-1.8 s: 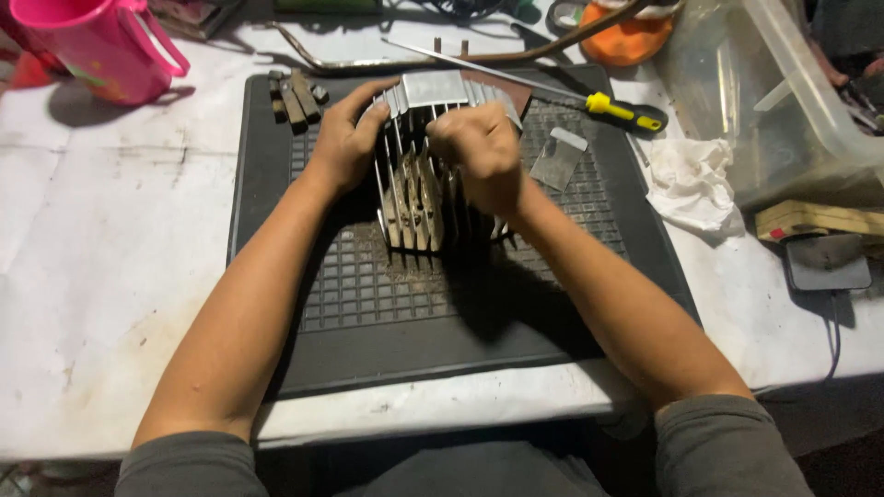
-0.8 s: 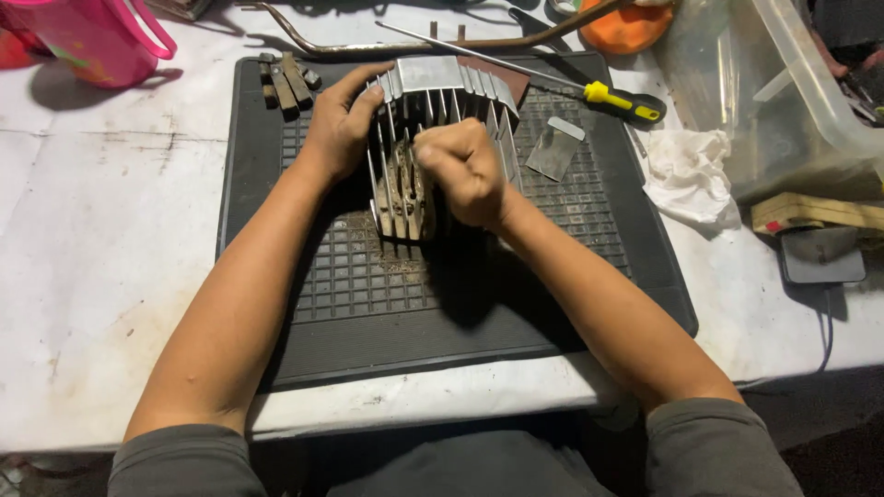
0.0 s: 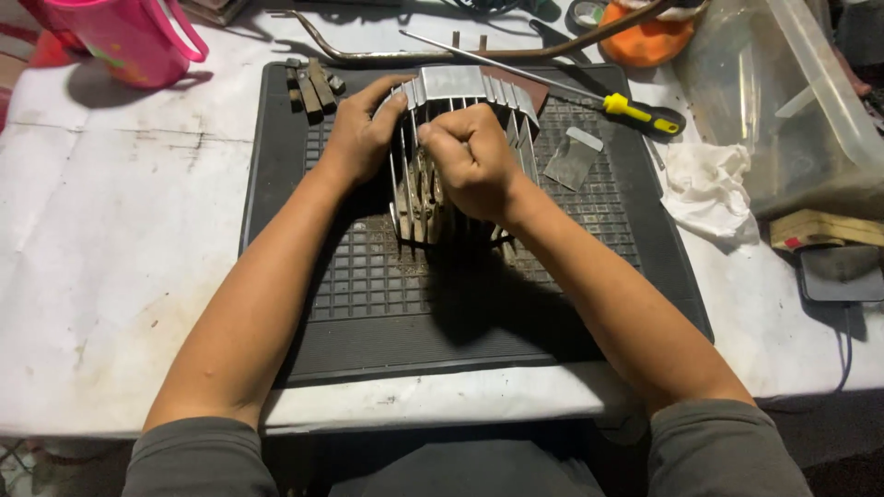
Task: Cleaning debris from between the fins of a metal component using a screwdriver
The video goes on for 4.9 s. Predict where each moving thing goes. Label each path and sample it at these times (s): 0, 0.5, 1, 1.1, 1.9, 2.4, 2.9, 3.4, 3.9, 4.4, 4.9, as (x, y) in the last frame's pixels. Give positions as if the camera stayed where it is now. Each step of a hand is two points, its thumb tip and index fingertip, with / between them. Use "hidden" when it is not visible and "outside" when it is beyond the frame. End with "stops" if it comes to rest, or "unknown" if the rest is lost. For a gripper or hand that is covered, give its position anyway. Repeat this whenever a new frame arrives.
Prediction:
finned metal cylinder head: (431, 173) (435, 172) (451, 165) (444, 165) (455, 166) (457, 164) (454, 164) (445, 163) (454, 161) (449, 156) (458, 159)
small screwdriver with orange-tipped handle: hidden hidden (454, 137) (454, 138) (456, 139) (451, 129) (452, 129) (443, 158) (463, 163) (458, 159) (467, 153)
right hand: (420, 131)/(462, 165) (429, 125)/(458, 149) (459, 106)/(482, 161) (440, 119)/(482, 153) (467, 103)/(496, 146) (455, 109)/(493, 146) (463, 105)/(503, 142) (445, 144)/(497, 180) (493, 173)/(524, 203) (463, 160)/(509, 188) (503, 136)/(526, 181)

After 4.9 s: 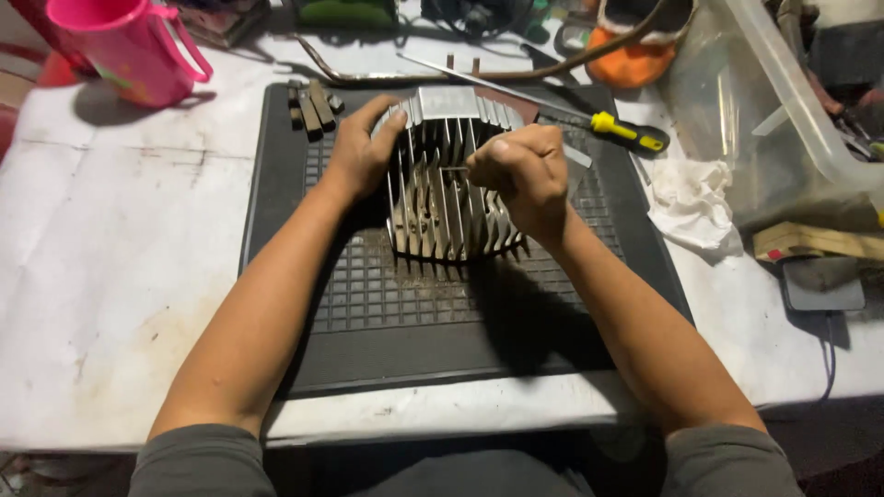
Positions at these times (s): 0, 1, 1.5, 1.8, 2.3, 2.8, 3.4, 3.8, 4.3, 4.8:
small screwdriver with orange-tipped handle: (461, 168) (478, 165) (477, 169) (467, 167) (473, 167) (448, 201) (455, 221) (459, 232) (463, 243) (455, 242)
right hand: (496, 152)/(518, 194) (505, 136)/(531, 178) (503, 148)/(540, 184) (495, 145)/(517, 186) (500, 145)/(522, 190) (468, 217)/(521, 241) (430, 271)/(454, 281) (425, 268)/(451, 272) (420, 224)/(455, 244) (422, 220)/(443, 248)

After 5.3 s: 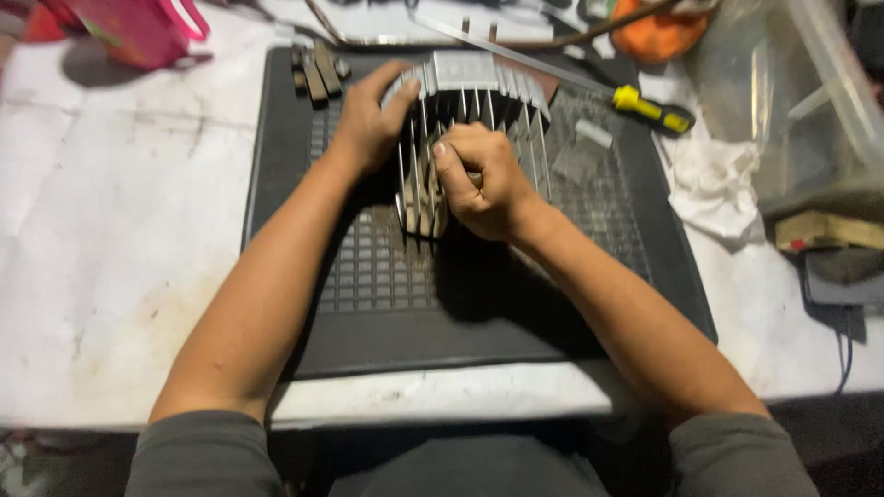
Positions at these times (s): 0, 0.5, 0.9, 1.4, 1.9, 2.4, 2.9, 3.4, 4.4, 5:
finned metal cylinder head: (467, 121) (460, 155) (445, 166) (464, 162) (463, 157) (456, 158) (461, 155) (482, 153) (470, 152) (485, 162)
small screwdriver with orange-tipped handle: (472, 179) (496, 85) (470, 127) (488, 65) (499, 62) (492, 108) (494, 89) (425, 67) hidden hidden
left hand: (414, 80)/(427, 74) (410, 77)/(429, 69) (411, 79)/(428, 71) (413, 78)/(432, 75) (412, 79)/(431, 73) (409, 75)/(428, 70) (415, 80)/(422, 41) (442, 80)/(454, 14) (443, 81)/(430, 141) (464, 98)/(438, 139)
right hand: (438, 146)/(463, 181) (451, 67)/(493, 104) (429, 102)/(468, 133) (433, 50)/(484, 91) (447, 47)/(478, 105) (448, 80)/(489, 119) (449, 58)/(469, 109) outside (472, 45)/(476, 54) (477, 44)/(480, 63)

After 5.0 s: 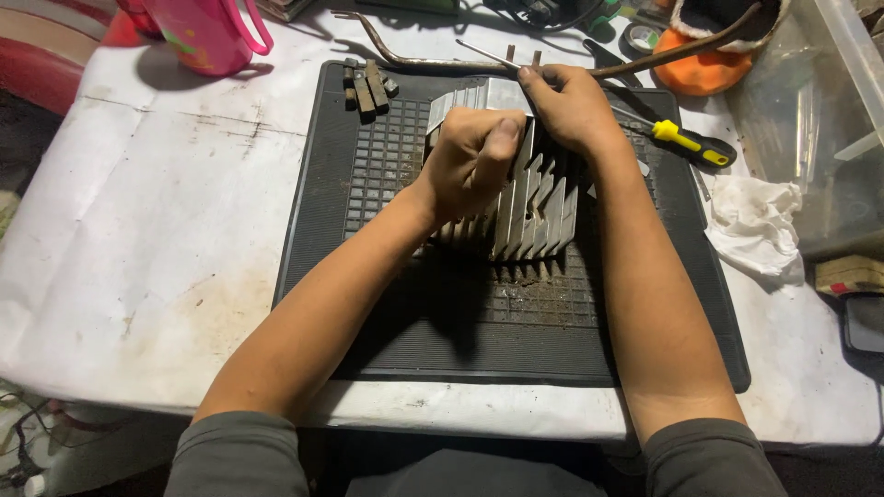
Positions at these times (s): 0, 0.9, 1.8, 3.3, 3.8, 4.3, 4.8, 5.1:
finned metal cylinder head: (519, 182) (518, 200) (521, 196) (518, 194) (518, 194) (516, 180) (514, 180) (506, 174)
left hand: (515, 123)/(484, 159) (543, 96)/(513, 134) (549, 108)/(513, 146) (552, 83)/(508, 134) (551, 84)/(509, 128) (537, 73)/(507, 129) (529, 77)/(502, 132) (512, 48)/(496, 105)
right hand: (522, 70)/(523, 87) (522, 79)/(531, 95) (522, 70)/(533, 100) (518, 93)/(529, 97) (510, 75)/(533, 96) (518, 73)/(525, 98) (520, 73)/(515, 92) (514, 73)/(539, 99)

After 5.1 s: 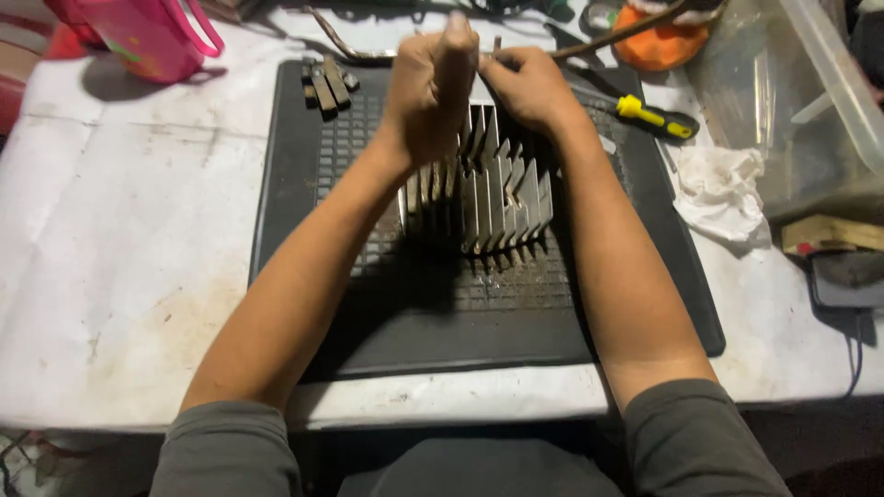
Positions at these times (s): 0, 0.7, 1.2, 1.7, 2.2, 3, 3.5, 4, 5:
left hand: (464, 31)/(457, 92) (428, 10)/(442, 77) (468, 61)/(462, 96) (467, 21)/(441, 69) (491, 62)/(457, 122) (492, 43)/(458, 102) (516, 61)/(487, 106) (520, 60)/(488, 102) (495, 22)/(465, 85)
right hand: (477, 59)/(505, 84) (474, 54)/(495, 84) (482, 59)/(508, 79) (479, 57)/(511, 82) (479, 57)/(489, 84) (476, 48)/(499, 83) (491, 75)/(493, 83) (492, 76)/(498, 83) (485, 72)/(501, 88)

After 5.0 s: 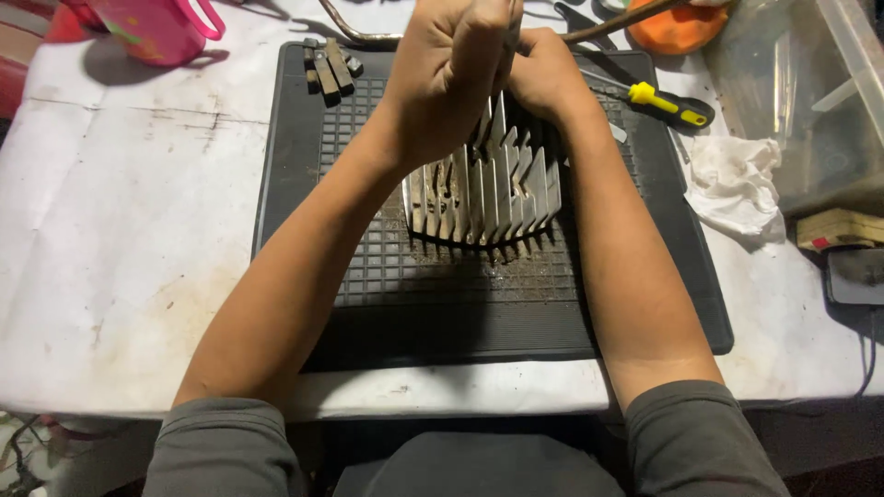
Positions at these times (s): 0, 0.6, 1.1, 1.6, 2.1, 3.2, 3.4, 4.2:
finned metal cylinder head: (483, 163) (485, 191) (488, 152) (489, 167) (495, 165) (495, 162) (488, 164) (488, 158)
left hand: outside/(470, 66) (540, 101)/(493, 134) (487, 57)/(454, 114) (524, 76)/(482, 107) (528, 76)/(479, 115) (523, 49)/(479, 102) (518, 39)/(476, 94) (513, 31)/(478, 96)
right hand: (492, 55)/(509, 72) (483, 41)/(487, 66) (484, 39)/(489, 63) (485, 43)/(496, 70) (481, 40)/(492, 69) (485, 52)/(488, 65) (488, 56)/(495, 69) (492, 55)/(489, 71)

